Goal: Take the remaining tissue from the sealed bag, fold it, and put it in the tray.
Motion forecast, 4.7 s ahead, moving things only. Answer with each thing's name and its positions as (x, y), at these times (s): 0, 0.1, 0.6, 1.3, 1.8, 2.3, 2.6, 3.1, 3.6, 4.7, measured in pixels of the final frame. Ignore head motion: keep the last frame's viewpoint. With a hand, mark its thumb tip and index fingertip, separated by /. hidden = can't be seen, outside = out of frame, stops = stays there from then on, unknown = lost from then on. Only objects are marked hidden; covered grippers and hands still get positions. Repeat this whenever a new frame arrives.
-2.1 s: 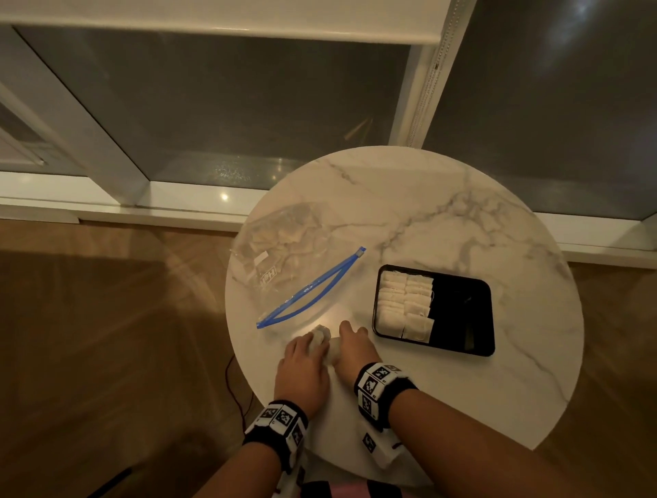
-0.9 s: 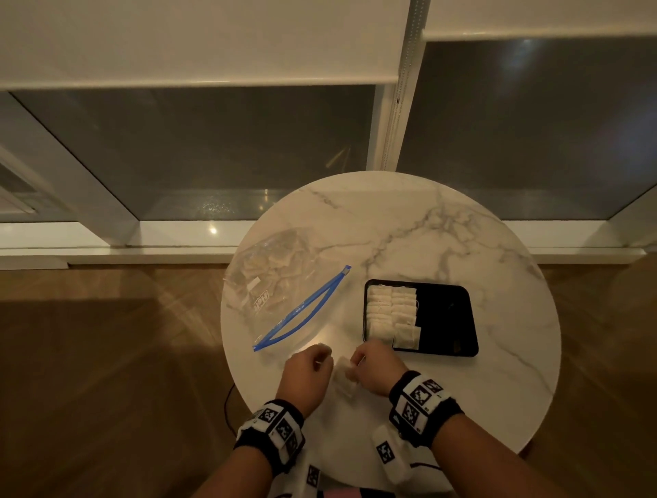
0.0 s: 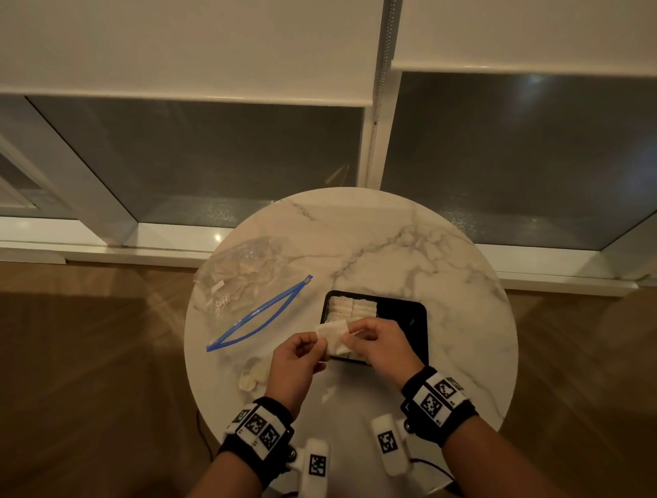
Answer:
small white folded tissue: (334, 337) (339, 341) (365, 343) (374, 343) (366, 343) (363, 350) (363, 351) (363, 351) stops
left hand: (322, 342)/(323, 340) (326, 345)/(327, 341) (349, 348)/(350, 342) (364, 347)/(365, 347) (352, 361)/(354, 358) (358, 361)/(357, 358) (359, 361)/(360, 353) (362, 362)/(360, 355) (364, 361)/(358, 358) (245, 345)/(254, 330)
right hand: (343, 336)/(344, 333) (349, 338)/(348, 337) (376, 341)/(376, 345) (376, 331)/(373, 332) (369, 331)/(368, 333) (368, 346)/(365, 345) (362, 347)/(362, 345) (373, 338)/(375, 336) (373, 343)/(374, 330) (289, 330)/(283, 320)

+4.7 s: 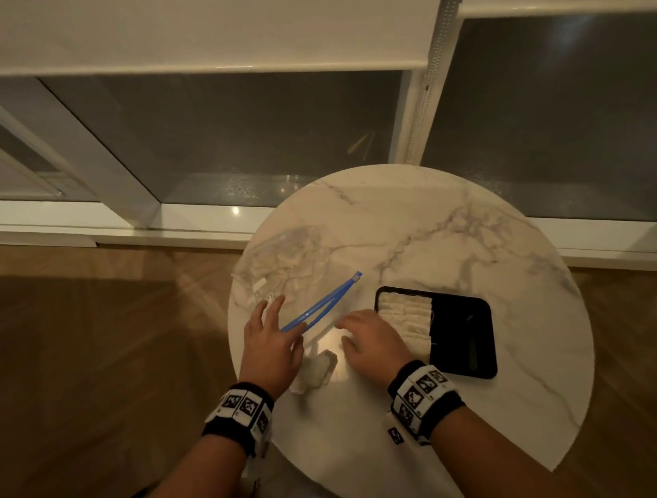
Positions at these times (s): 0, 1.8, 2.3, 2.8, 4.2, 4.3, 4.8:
clear zip bag with blue seal: (291, 272) (285, 300) (292, 284) (295, 287) (299, 293) stops
bunch of white tissues: (281, 266) (275, 294) (278, 293) (285, 300) (358, 384) (356, 388) (347, 390)
left hand: (298, 351)/(305, 335) (241, 279)/(248, 281) (264, 282)/(270, 277) (249, 276)/(256, 272) (353, 365)/(375, 367) (361, 379)/(370, 372) (352, 390)/(358, 375)
right hand: (345, 337)/(336, 324) (291, 279)/(284, 282) (285, 290)/(283, 282) (293, 288)/(307, 284) (361, 395)/(358, 379) (359, 399)/(354, 384) (376, 432)/(369, 384)

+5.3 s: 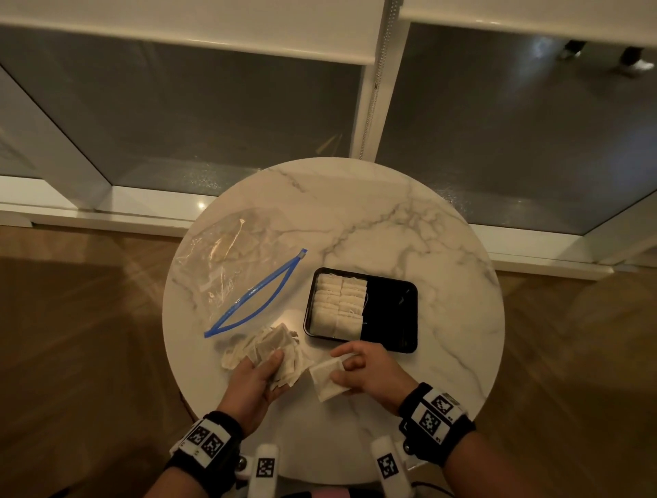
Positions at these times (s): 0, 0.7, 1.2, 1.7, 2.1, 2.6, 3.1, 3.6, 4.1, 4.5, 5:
small white folded tissue: (330, 377) (379, 314) (378, 301) (378, 293) (378, 293) (377, 297) (376, 297) (375, 299) (378, 299) (385, 295) (379, 294)
left hand: (280, 352)/(288, 340) (275, 350)/(279, 337) (279, 346)/(283, 333) (280, 347)/(284, 333) (281, 349)/(284, 337) (283, 351)/(286, 339) (279, 355)/(281, 342) (276, 357)/(279, 343) (274, 358)/(276, 345) (273, 361)/(278, 349) (276, 362)/(281, 349)
right hand: (330, 378)/(330, 357) (388, 315)/(389, 309) (395, 298)/(387, 296) (395, 294)/(388, 289) (392, 292)/(390, 288) (386, 301)/(390, 292) (369, 308)/(381, 307) (375, 303)/(380, 310) (387, 302)/(386, 302) (389, 302)/(385, 300) (390, 307)/(386, 300)

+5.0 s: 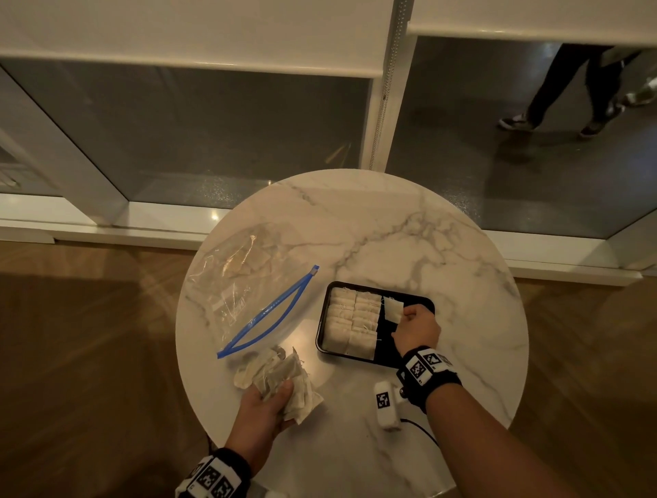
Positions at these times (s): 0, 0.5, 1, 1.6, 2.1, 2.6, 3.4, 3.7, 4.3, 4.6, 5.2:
bunch of white tissues: (286, 383) (283, 381) (286, 377) (283, 373) (291, 366) (323, 347) (351, 398) (339, 395) (296, 365) (300, 363) (300, 359)
small white folded tissue: hidden hidden hidden hidden hidden hidden hidden (370, 344) (400, 319) (396, 319) (388, 306)
left hand: (289, 382)/(294, 369) (284, 381)/(288, 366) (286, 374)/(291, 360) (284, 370)/(288, 356) (292, 363)/(297, 349) (327, 348)/(338, 332) (359, 394)/(366, 383) (348, 393)/(354, 381) (298, 359)/(305, 349) (302, 357)/(308, 348) (302, 354)/(308, 349)
right hand: (406, 323)/(400, 315) (411, 323)/(406, 313) (408, 311)/(401, 307) (402, 315)/(396, 313) (400, 311)/(396, 322) (353, 318)/(339, 322) (357, 343)/(339, 350) (367, 346)/(364, 335) (406, 320)/(400, 314) (411, 310)/(396, 309) (393, 296)/(385, 294)

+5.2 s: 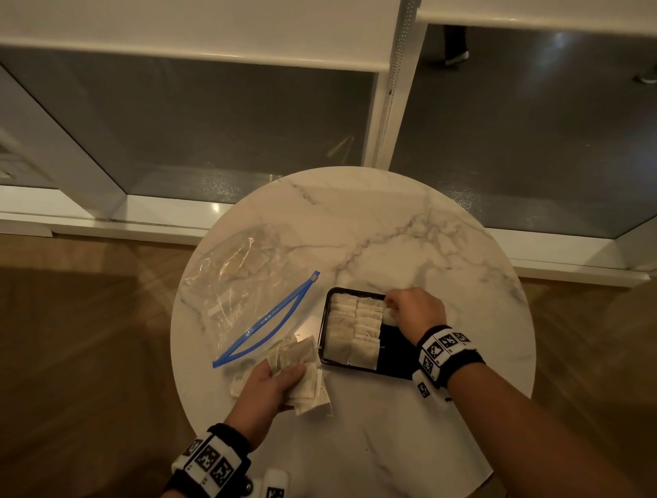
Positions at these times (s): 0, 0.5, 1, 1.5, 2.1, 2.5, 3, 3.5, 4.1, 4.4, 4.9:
bunch of white tissues: (298, 372) (302, 376) (305, 378) (305, 377) (308, 374) (315, 372) (326, 348) (328, 354) (300, 340) (310, 354) (312, 355)
small white folded tissue: hidden hidden hidden hidden hidden hidden (349, 363) (360, 367) (399, 341) (403, 336) (398, 338)
left hand: (300, 366)/(307, 361) (303, 371)/(309, 360) (307, 374)/(313, 362) (309, 372)/(313, 359) (311, 370)/(316, 360) (319, 368)/(323, 357) (329, 345)/(338, 328) (330, 356)/(333, 336) (306, 345)/(306, 324) (313, 357)/(316, 341) (313, 359)/(316, 344)
right hand: (396, 304)/(387, 301) (414, 315)/(415, 306) (396, 329)/(395, 326) (409, 329)/(401, 330) (414, 326)/(403, 324) (409, 328)/(409, 316) (353, 363)/(358, 359) (368, 365)/(363, 348) (412, 341)/(407, 341) (419, 334)/(412, 331) (415, 339)/(402, 339)

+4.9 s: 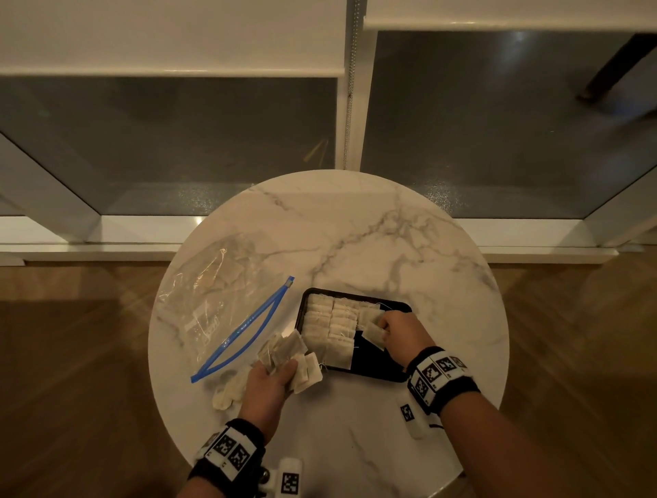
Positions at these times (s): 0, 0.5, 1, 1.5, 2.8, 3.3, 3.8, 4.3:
bunch of white tissues: (291, 359) (286, 358) (288, 360) (288, 360) (289, 360) (289, 360) (298, 356) (299, 348)
small white folded tissue: (375, 335) (366, 329) (363, 327) (364, 329) (364, 323) stops
left hand: (292, 363)/(294, 349) (287, 361)/(289, 347) (288, 363)/(290, 349) (289, 363)/(291, 347) (290, 364)/(292, 348) (290, 363)/(292, 347) (301, 357)/(305, 341) (303, 353)/(304, 330)
right hand: (391, 333)/(379, 335) (387, 328)/(375, 328) (383, 324)/(370, 320) (385, 325)/(382, 320) (382, 321)/(375, 315) (382, 315)/(375, 319) (365, 313)/(365, 307) (325, 362)/(329, 364)

